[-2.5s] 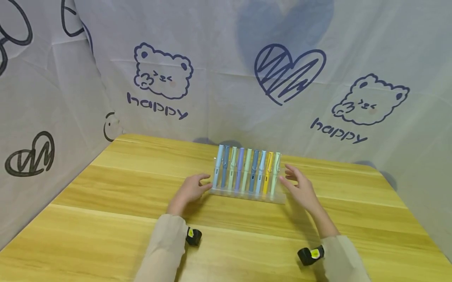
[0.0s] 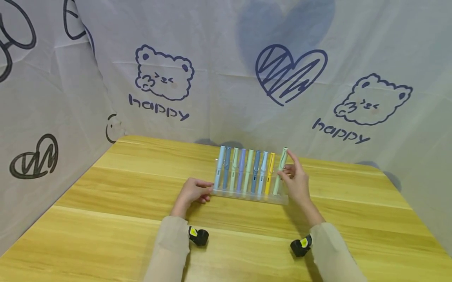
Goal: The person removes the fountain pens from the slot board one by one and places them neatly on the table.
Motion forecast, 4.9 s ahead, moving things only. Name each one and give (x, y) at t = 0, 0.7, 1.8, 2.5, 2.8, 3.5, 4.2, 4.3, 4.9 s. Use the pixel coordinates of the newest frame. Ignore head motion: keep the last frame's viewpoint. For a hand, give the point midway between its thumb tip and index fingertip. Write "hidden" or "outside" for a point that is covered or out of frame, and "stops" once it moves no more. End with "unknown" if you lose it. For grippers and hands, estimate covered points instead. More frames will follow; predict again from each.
pale green fountain pen: (280, 171) (290, 171) (295, 185) (290, 191) (289, 192) stops
right hand: (278, 160) (289, 159) (291, 173) (285, 179) (285, 179) (284, 182) stops

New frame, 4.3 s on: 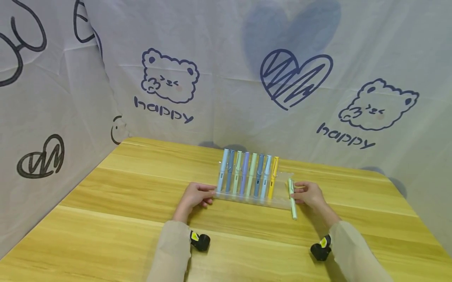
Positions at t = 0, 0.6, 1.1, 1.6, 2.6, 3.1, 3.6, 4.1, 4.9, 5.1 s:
pale green fountain pen: (292, 198) (294, 200) (296, 200) (305, 209) stops
right hand: (288, 188) (289, 188) (291, 188) (293, 183) (285, 174) (275, 174) (270, 174) (268, 175) (273, 173) (274, 171)

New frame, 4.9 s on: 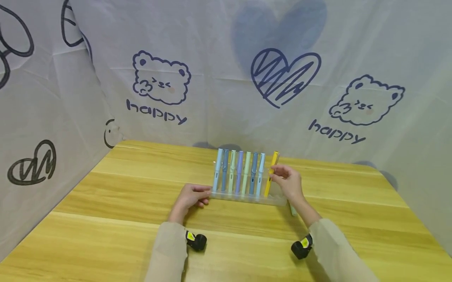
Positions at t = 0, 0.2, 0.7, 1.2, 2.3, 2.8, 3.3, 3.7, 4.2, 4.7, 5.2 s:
yellow fountain pen: (271, 174) (273, 173) (276, 173) (283, 177) (299, 183) (298, 188) (296, 191) stops
right hand: (267, 171) (268, 169) (270, 168) (277, 171) (293, 177) (294, 180) (293, 183) (292, 186) stops

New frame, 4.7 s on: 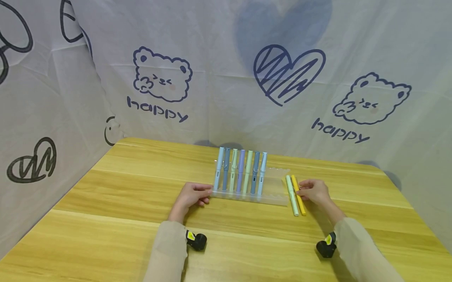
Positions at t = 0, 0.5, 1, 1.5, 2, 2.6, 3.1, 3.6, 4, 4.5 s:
right hand: (292, 187) (293, 187) (297, 183) (295, 176) (289, 172) (272, 171) (261, 171) (257, 171) stops

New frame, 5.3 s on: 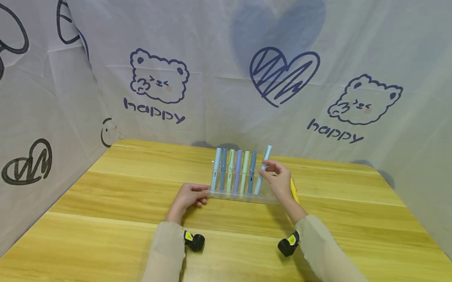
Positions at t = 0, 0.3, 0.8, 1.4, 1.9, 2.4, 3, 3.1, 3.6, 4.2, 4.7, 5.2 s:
light blue fountain pen: (263, 170) (267, 171) (274, 173) (284, 178) (293, 182) (299, 186) (302, 192) stops
right hand: (257, 165) (260, 165) (267, 168) (278, 172) (286, 176) (291, 179) (296, 185) (296, 186) (294, 187) (294, 188) (296, 184) (294, 175)

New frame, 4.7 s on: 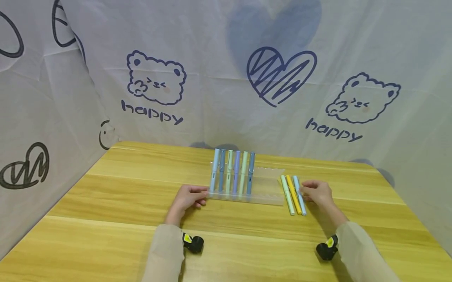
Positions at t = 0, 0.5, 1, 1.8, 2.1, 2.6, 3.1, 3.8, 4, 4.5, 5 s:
right hand: (296, 184) (293, 175) (283, 171) (264, 169) (260, 169) (254, 171) (250, 170) (248, 167) stops

